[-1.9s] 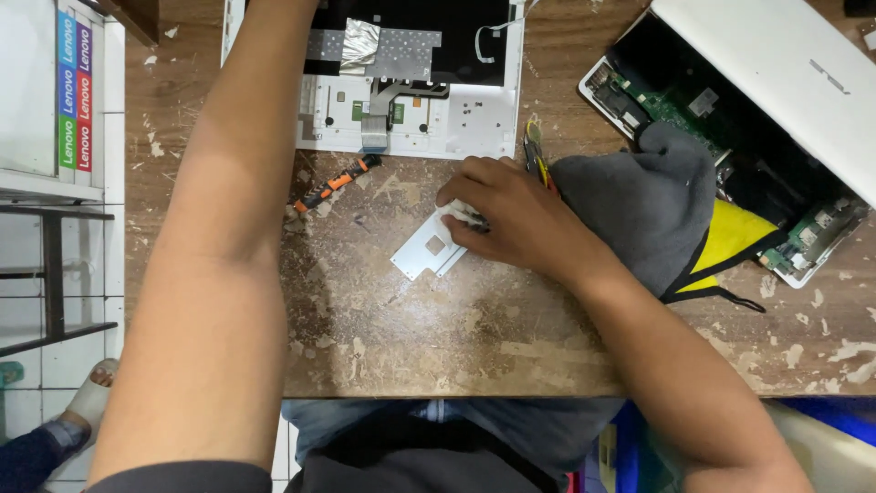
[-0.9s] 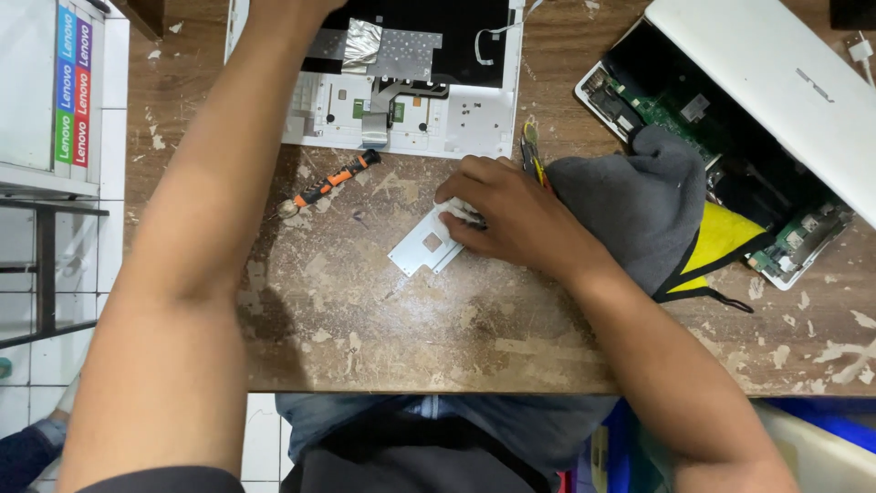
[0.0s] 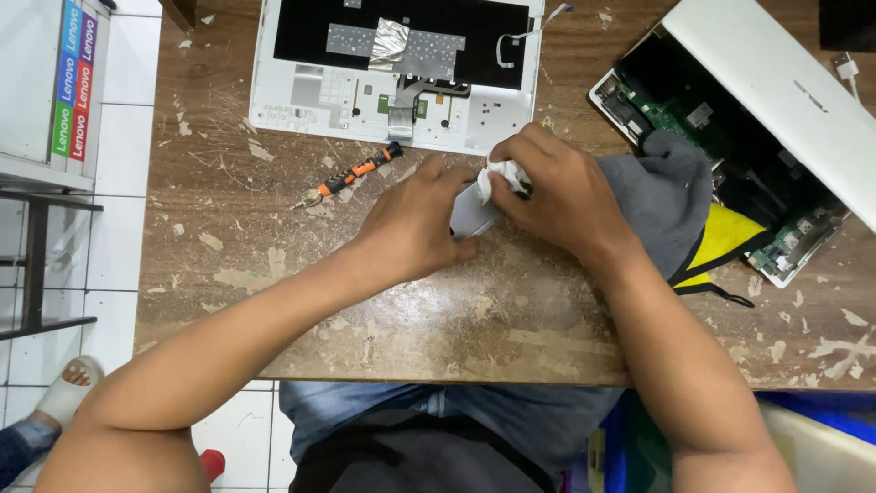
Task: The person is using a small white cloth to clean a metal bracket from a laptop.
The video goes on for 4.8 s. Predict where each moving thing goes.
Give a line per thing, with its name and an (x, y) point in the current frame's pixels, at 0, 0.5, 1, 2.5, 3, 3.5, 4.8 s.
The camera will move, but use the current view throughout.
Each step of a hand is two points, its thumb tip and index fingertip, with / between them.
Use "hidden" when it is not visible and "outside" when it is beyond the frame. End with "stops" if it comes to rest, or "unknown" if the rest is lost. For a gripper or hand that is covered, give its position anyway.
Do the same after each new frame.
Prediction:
silver metal bracket plate: (471, 211) (480, 189) (474, 181) (465, 193) (463, 188) (470, 188) (434, 148)
small crumpled white cloth: (504, 177) (528, 143) (495, 173) (494, 165) (496, 167) (515, 144) (450, 224)
left hand: (475, 249)/(469, 181) (486, 175)/(488, 161) (463, 157)/(482, 150) (472, 159)/(494, 175) (466, 158)/(514, 156) (470, 158)/(516, 157) (433, 117)/(467, 109)
right hand: (495, 172)/(496, 165) (513, 138)/(521, 121) (486, 173)/(497, 173) (490, 162)/(488, 158) (485, 161)/(483, 161) (506, 136)/(503, 131) (443, 223)/(439, 219)

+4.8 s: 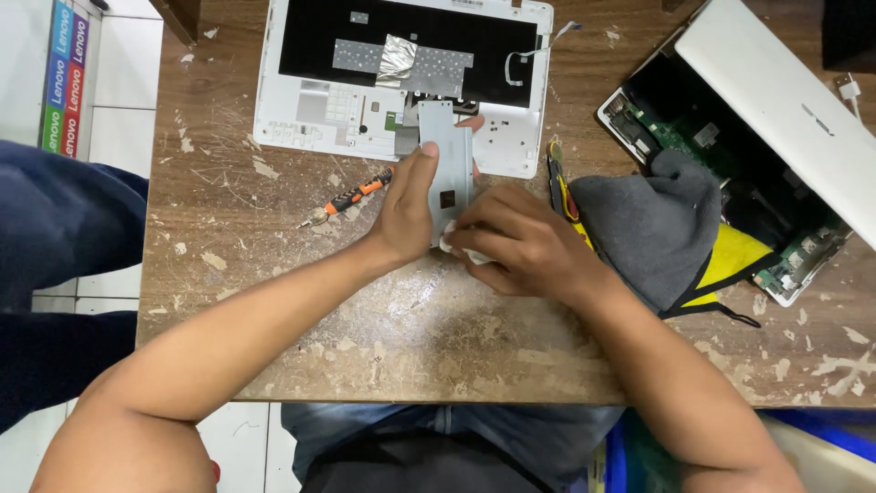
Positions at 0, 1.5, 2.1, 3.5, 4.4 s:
silver metal bracket plate: (446, 173) (466, 189) (468, 182) (472, 192) (465, 184)
small crumpled white cloth: (461, 248) (501, 215) (491, 230) (514, 186) (480, 240)
left hand: (447, 144)/(478, 132) (474, 160)/(466, 212) (469, 160)/(473, 208) (479, 201)/(480, 216) (469, 140)/(480, 190)
right hand: (454, 247)/(450, 243) (482, 206)/(482, 202) (474, 229)/(472, 217) (505, 173)/(503, 171) (466, 234)/(464, 230)

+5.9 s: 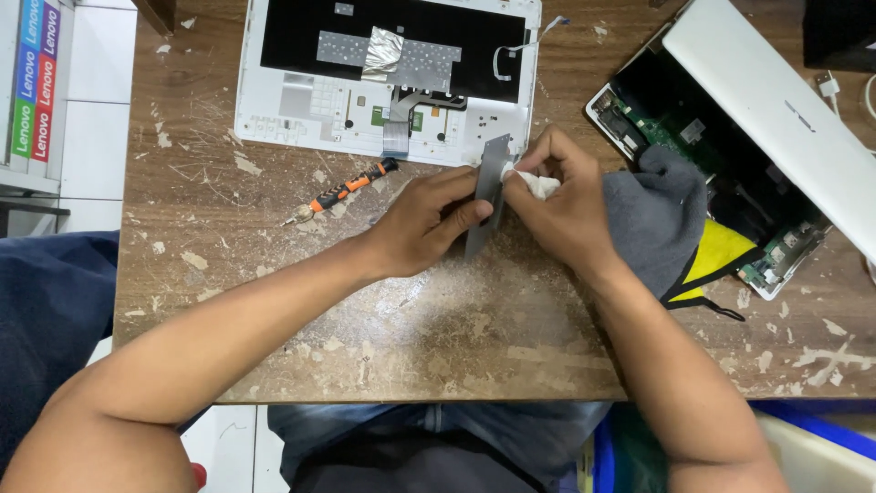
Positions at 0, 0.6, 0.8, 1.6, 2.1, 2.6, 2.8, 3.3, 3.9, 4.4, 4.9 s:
silver metal bracket plate: (487, 194) (475, 167) (469, 165) (494, 194) (472, 168) (466, 162) (473, 169) (487, 199) (481, 174) (459, 158) (463, 163)
small crumpled white cloth: (537, 185) (513, 195) (511, 197) (535, 189) (514, 196) (511, 198) (511, 200) (529, 192) (522, 188) (515, 188) (514, 180)
left hand: (485, 201)/(500, 205) (486, 191)/(475, 118) (484, 183)/(475, 124) (499, 239)/(504, 173) (487, 200)/(482, 130) (480, 180)/(478, 123) (488, 202)/(485, 144) (495, 227)/(500, 168) (492, 216)/(492, 155) (466, 169)/(462, 116) (475, 179)/(474, 132)
right hand: (513, 173)/(523, 172) (487, 187)/(500, 182) (486, 185)/(497, 183) (506, 169)/(516, 166) (486, 189)/(497, 181) (486, 186)/(496, 183) (480, 183)/(492, 182) (507, 166)/(510, 169) (492, 172)/(499, 169) (488, 176)/(490, 170) (489, 168)/(499, 158)

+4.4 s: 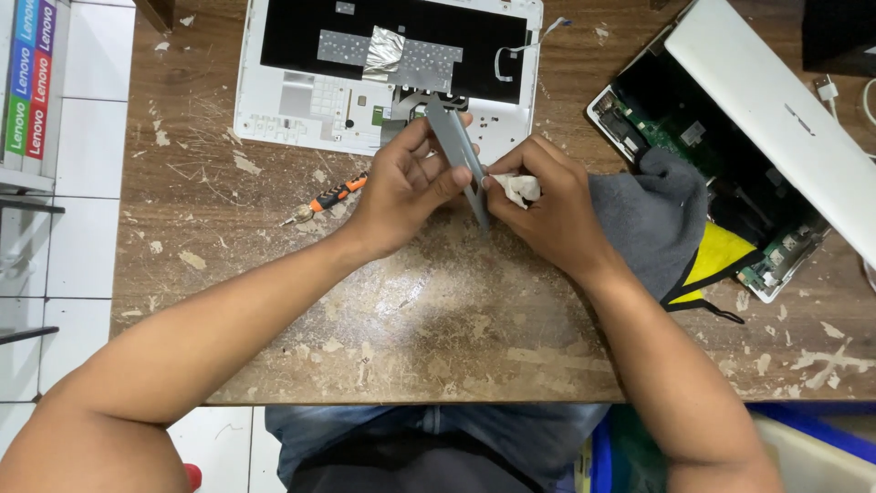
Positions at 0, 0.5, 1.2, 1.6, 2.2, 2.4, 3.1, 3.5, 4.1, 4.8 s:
silver metal bracket plate: (461, 159) (466, 164) (472, 176) (479, 172) (474, 171) (462, 161) (445, 149) (450, 150) (460, 165) (464, 168)
small crumpled white cloth: (517, 189) (517, 181) (509, 190) (515, 180) (510, 171) (499, 177) (496, 191) (492, 192) (502, 193) (536, 161)
left hand: (468, 170)/(465, 117) (478, 180)/(477, 133) (480, 170)/(500, 161) (486, 196)/(503, 160) (483, 185)/(498, 150) (459, 159)/(489, 148) (431, 127)/(462, 132) (455, 146)/(470, 154) (483, 175)/(486, 182) (478, 173)/(479, 197)
right hand: (490, 177)/(492, 171) (491, 169)/(502, 159) (480, 179)/(487, 176) (487, 173)/(494, 170) (486, 166)/(490, 157) (479, 172)/(478, 162) (477, 187)/(476, 176) (479, 183)/(474, 177) (478, 183)/(478, 177) (517, 144)/(521, 135)

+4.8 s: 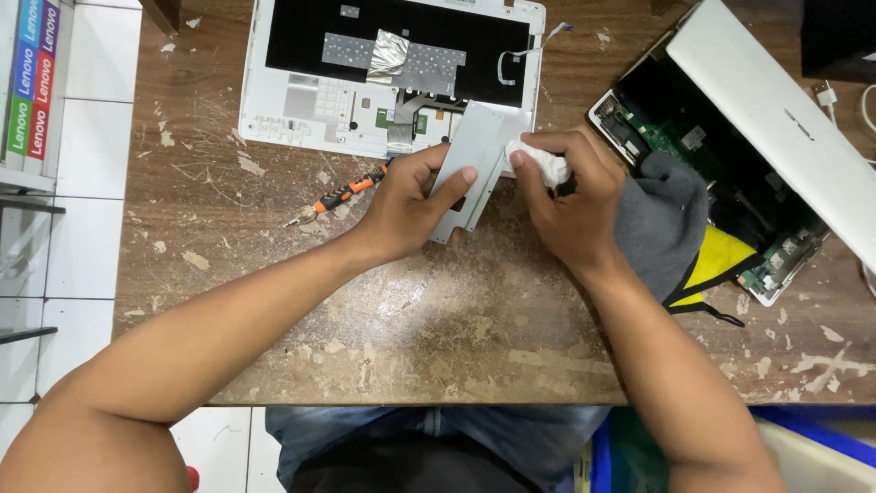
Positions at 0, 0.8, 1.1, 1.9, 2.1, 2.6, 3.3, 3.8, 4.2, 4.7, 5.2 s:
silver metal bracket plate: (468, 170) (464, 170) (462, 167) (475, 163) (494, 173) (508, 182) (481, 157) (470, 153) (474, 160) (478, 182) (475, 187)
small crumpled white cloth: (539, 163) (518, 173) (508, 181) (515, 186) (532, 180) (553, 173) (510, 180) (506, 185) (514, 178) (525, 171) (540, 165)
left hand: (482, 175)/(483, 199) (481, 180)/(482, 191) (478, 184)/(486, 187) (474, 187)/(492, 162) (483, 205)/(500, 171) (499, 220)/(508, 172) (490, 202)/(477, 119) (481, 184)/(467, 104) (477, 189)/(483, 115) (480, 205)/(500, 145) (479, 210)/(505, 158)
right hand: (521, 147)/(525, 138) (497, 164)/(499, 153) (486, 174)/(486, 163) (493, 184)/(494, 172) (511, 169)/(520, 158) (527, 157)/(545, 151) (489, 178)/(490, 164) (486, 183)/(482, 170) (494, 171)/(495, 158) (508, 161)/(516, 154) (524, 154)/(529, 147)

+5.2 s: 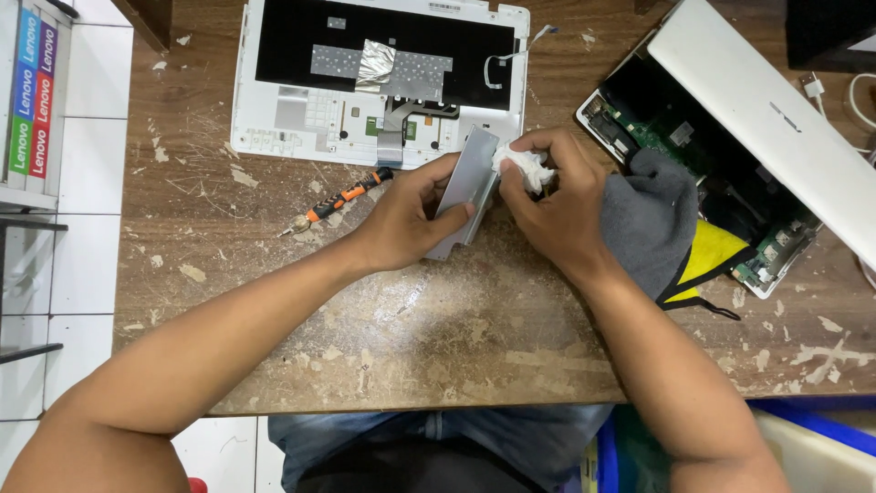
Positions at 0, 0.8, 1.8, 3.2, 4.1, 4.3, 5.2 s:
small crumpled white cloth: (527, 167) (527, 168) (521, 165) (510, 170) (515, 188) (516, 188) (524, 179)
left hand: (469, 213)/(492, 162) (471, 206)/(485, 170) (483, 208)/(484, 173) (484, 203)/(478, 180) stops
right hand: (511, 157)/(516, 150) (513, 155)/(517, 147) (512, 158)/(507, 146) (507, 163)/(498, 156) (483, 189)/(478, 179) (483, 190)/(479, 184) (503, 182)/(499, 169)

